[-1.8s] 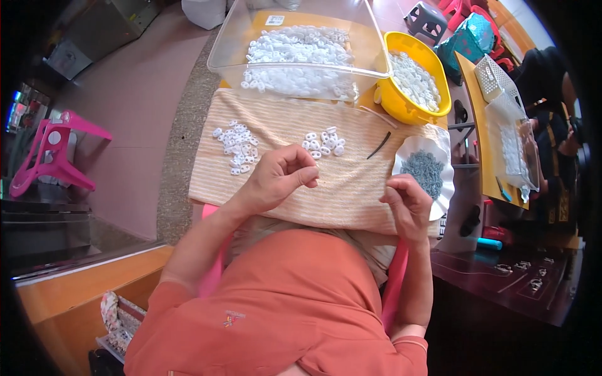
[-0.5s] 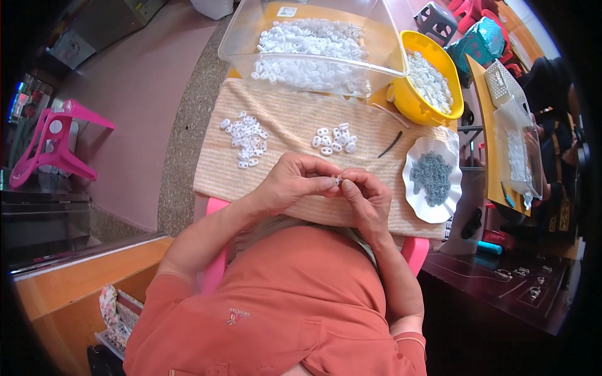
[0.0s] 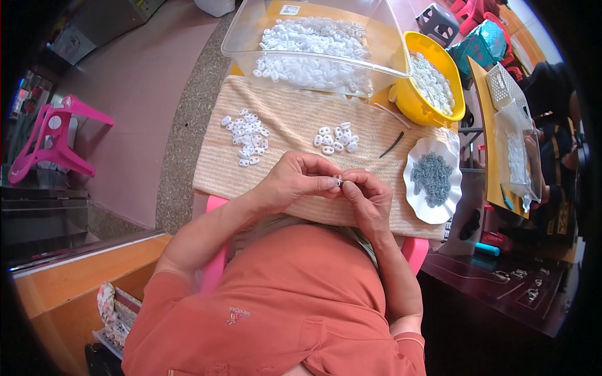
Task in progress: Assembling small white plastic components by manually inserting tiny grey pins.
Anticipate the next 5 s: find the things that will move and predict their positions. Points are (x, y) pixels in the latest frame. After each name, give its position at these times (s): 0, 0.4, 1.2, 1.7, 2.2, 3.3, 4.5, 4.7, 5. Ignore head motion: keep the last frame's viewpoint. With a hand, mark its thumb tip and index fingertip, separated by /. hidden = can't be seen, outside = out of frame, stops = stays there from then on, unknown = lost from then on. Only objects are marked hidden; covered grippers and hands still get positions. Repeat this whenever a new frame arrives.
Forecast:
small white plastic insert: (338, 181) (338, 184) (335, 185) (338, 182) (336, 181) (320, 156) (328, 164) stops
left hand: (333, 181)/(340, 173) (332, 184)/(340, 175) (333, 187)/(340, 178) (333, 182)/(339, 176) (332, 183)/(338, 175) (316, 158)/(320, 151) (320, 164)/(326, 158) stops
right hand: (346, 184)/(343, 179) (346, 185)/(342, 181) (343, 184)/(340, 181) (345, 184)/(342, 180) (343, 183)/(342, 180) (341, 154)/(339, 148) (336, 172)/(332, 156) (337, 171)/(334, 157) (342, 171)/(340, 156)

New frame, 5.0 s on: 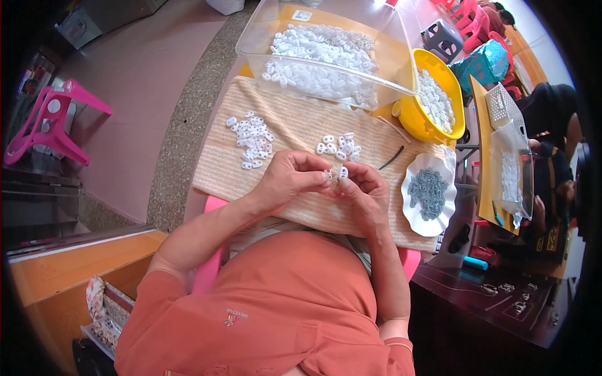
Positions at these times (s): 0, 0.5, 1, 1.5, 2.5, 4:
white two-hole plastic housing: (343, 173) (341, 175) (339, 176) (338, 178) (339, 187) hidden
left hand: (325, 175)/(330, 168) (326, 178)/(332, 172) (327, 178)/(333, 173) (328, 179)/(334, 175) (334, 187)/(331, 188) (261, 140)/(261, 133)
right hand: (343, 180)/(342, 166) (341, 183)/(340, 166) (341, 184)/(340, 168) (340, 186)/(338, 172) (338, 196)/(338, 177) (429, 172)/(434, 162)

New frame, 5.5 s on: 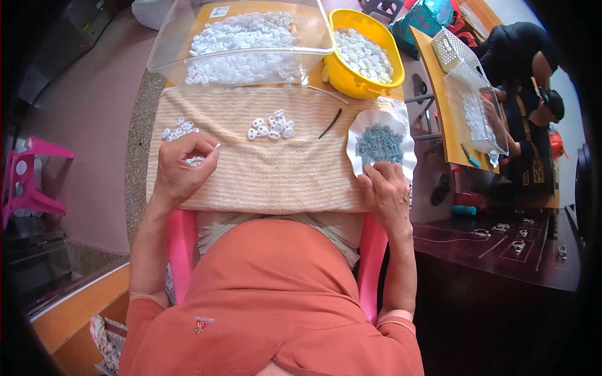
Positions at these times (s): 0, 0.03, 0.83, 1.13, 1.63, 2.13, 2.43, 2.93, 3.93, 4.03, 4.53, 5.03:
small white plastic insert: (217, 146) (221, 148) (277, 165) (283, 181) (290, 190) (326, 186) (348, 183) (355, 182) (355, 178) stops
left hand: (212, 152)/(212, 150) (216, 154)/(215, 152) (271, 174)/(275, 164) (278, 185)/(283, 175) (287, 195)/(290, 186) (293, 188)/(295, 185) (342, 186)/(343, 187) (353, 181)/(353, 188) stops
right hand: (364, 176)/(370, 168) (363, 177)/(369, 168) (361, 180)/(366, 174) (361, 181)/(364, 176) (368, 181)/(370, 177) (379, 173)/(379, 168) (366, 180)/(365, 175) (358, 183)/(358, 178) (358, 181)/(357, 180) (358, 181)/(357, 178) (358, 182)/(359, 178) (356, 180)/(351, 181)

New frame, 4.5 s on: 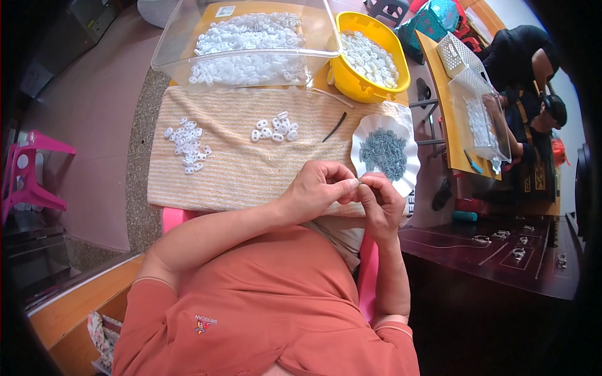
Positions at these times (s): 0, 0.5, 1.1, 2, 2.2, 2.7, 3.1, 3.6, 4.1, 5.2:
small white plastic insert: (358, 181) (354, 182) (342, 175) (328, 173) hidden hidden hidden hidden hidden hidden
left hand: (355, 183)/(355, 189) (354, 186)/(353, 189) (339, 178)/(339, 182) (324, 175)/(320, 175) (324, 177)/(319, 175) (323, 180)/(318, 176) (312, 163)/(307, 161) (311, 159)/(307, 158) (313, 161)/(310, 164) (316, 159)/(319, 164)
right hand: (361, 186)/(362, 182) (359, 184)/(353, 185) (345, 180)/(346, 179) (336, 174)/(330, 176) (334, 176)/(326, 183) (333, 179)/(330, 181) (340, 144)/(341, 142) (330, 148)/(328, 143) (323, 161)/(318, 163) (326, 164)/(322, 157)

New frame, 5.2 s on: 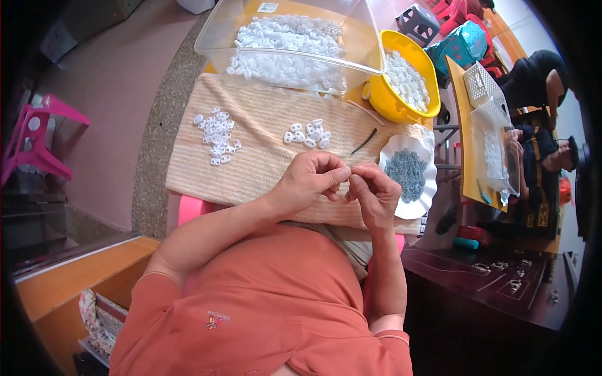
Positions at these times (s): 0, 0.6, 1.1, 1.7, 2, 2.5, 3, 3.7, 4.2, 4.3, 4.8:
small white plastic insert: hidden (345, 174) (346, 173) (347, 176) (347, 176) (345, 177) (346, 176) (347, 179) (326, 165) (320, 156) (295, 127)
left hand: (346, 170)/(347, 175) (342, 170)/(349, 166) (342, 173)/(348, 166) (343, 175)/(349, 170) (342, 176)/(349, 170) (343, 177)/(348, 172) (344, 175)/(349, 172) (343, 179)/(347, 173) (321, 164)/(326, 158) (314, 154)/(318, 148) (290, 125)/(293, 121)
right hand: (354, 177)/(351, 169) (359, 174)/(355, 171) (356, 174)/(350, 172) (353, 177)/(348, 176) (354, 177)/(349, 175) (351, 177)/(346, 176) (355, 176)/(350, 176) (353, 178)/(351, 178) (343, 161)/(342, 158) (339, 156)/(339, 151) (320, 148)/(316, 141)

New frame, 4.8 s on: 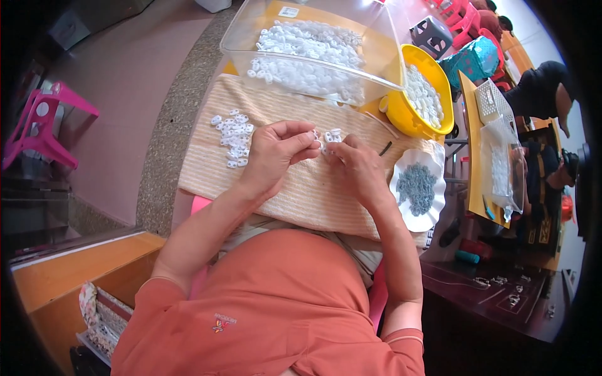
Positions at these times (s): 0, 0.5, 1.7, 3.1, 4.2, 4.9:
small white plastic insert: (315, 135) (317, 138) (338, 166) (339, 171) (339, 174) hidden
left hand: (310, 134)/(313, 129) (312, 137)/(315, 131) (332, 165)/(337, 161) (336, 171)/(340, 167) (337, 173)/(340, 170) (338, 175)/(340, 173)
right hand: (336, 158)/(332, 150) (329, 165)/(328, 159) (345, 176)/(344, 159) (349, 179)/(348, 161) (344, 182)/(343, 162) (347, 186)/(347, 165)

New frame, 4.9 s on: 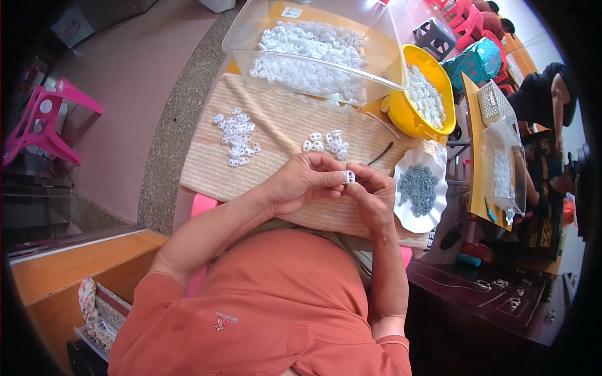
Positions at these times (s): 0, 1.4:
white two-hole plastic housing: (350, 177) (304, 126)
left hand: (339, 174)/(341, 172) (306, 130)/(306, 121)
right hand: (348, 185)/(348, 165) (394, 188)/(395, 174)

